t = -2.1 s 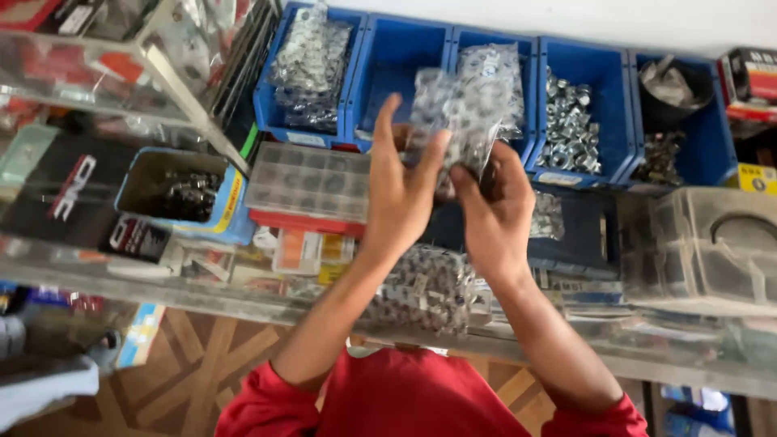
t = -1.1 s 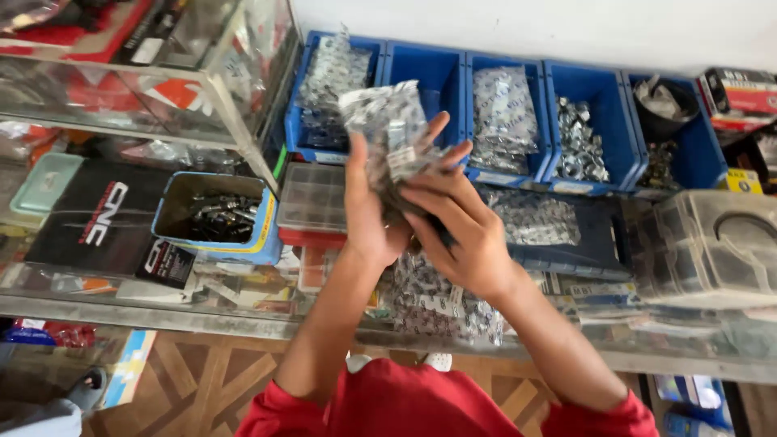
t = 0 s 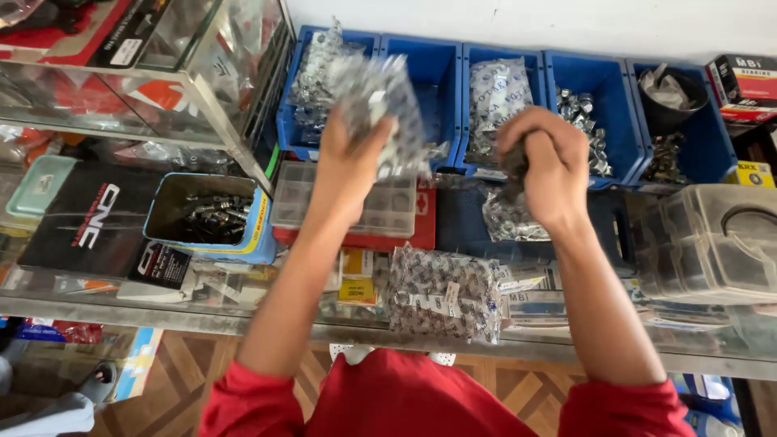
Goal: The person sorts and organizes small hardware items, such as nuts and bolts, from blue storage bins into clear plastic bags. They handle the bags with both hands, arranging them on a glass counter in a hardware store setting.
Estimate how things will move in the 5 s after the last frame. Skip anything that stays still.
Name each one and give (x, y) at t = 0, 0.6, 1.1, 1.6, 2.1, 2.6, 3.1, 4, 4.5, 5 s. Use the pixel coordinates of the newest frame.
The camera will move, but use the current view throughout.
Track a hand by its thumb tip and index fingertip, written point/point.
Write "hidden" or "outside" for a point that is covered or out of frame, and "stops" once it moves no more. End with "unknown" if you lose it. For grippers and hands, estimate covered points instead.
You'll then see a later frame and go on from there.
clear printed packet with metal part: (381, 115) (410, 96) (399, 106) (406, 102) stops
clear printed packet with metal part: (444, 293) (444, 293) (444, 293) (444, 293) (441, 281) (454, 252) (379, 198) (441, 173) (441, 232) (429, 183)
dark wiping cloth: (516, 168) (507, 108) (490, 97) (464, 170) (481, 279) (524, 262) (551, 234) (432, 199) (455, 188) (463, 208)
left hand: (400, 122)/(371, 97) (399, 76)/(398, 85) (358, 125)/(376, 113) (408, 269)/(401, 226) (398, 257)/(378, 213) (414, 272)/(379, 215) (353, 246)/(353, 204) (417, 189)/(412, 170) (430, 207)/(446, 193) (417, 184)/(417, 158)
right hand: (518, 146)/(498, 145) (425, 122)/(435, 111) (425, 120)/(428, 114) (446, 189)/(434, 155) (468, 302)/(472, 252) (494, 272)/(492, 261) (531, 235)/(570, 239) (442, 214)/(442, 194) (460, 178)/(468, 160) (456, 202)/(462, 190)

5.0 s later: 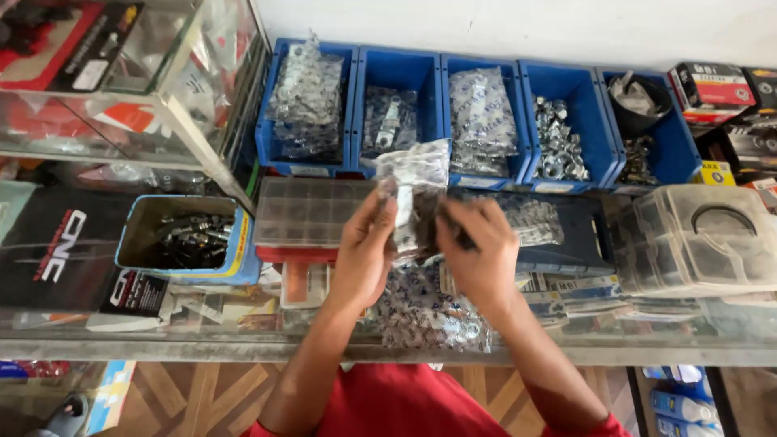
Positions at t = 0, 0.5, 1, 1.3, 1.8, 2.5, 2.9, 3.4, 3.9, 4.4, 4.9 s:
clear printed packet with metal part: (410, 197) (400, 198) (402, 220) (397, 235) (372, 230) (372, 195) (385, 203) (407, 168) (421, 155) (448, 161) (444, 179)
dark wiping cloth: (447, 222) (421, 231) (405, 256) (416, 237) (399, 214) (368, 231) (388, 237) (456, 252) (456, 250) (446, 230) (448, 241)
left hand: (400, 201)/(397, 174) (372, 209)/(373, 182) (369, 202)/(439, 185) (375, 207)/(418, 189) (320, 183)/(404, 148) (330, 178)/(388, 161) (347, 185)/(398, 171) (384, 162)/(339, 110) (401, 150)/(384, 127) (416, 193)/(407, 175) (414, 209)/(406, 200)
right hand: (439, 216)/(444, 204) (435, 231)/(433, 216) (416, 234)/(409, 217) (422, 189)/(416, 177) (406, 221)/(403, 206) (362, 231)/(360, 222) (399, 223)/(393, 214) (442, 194)/(427, 181) (413, 215)/(416, 205) (421, 205)/(424, 197) (424, 215)/(432, 197)

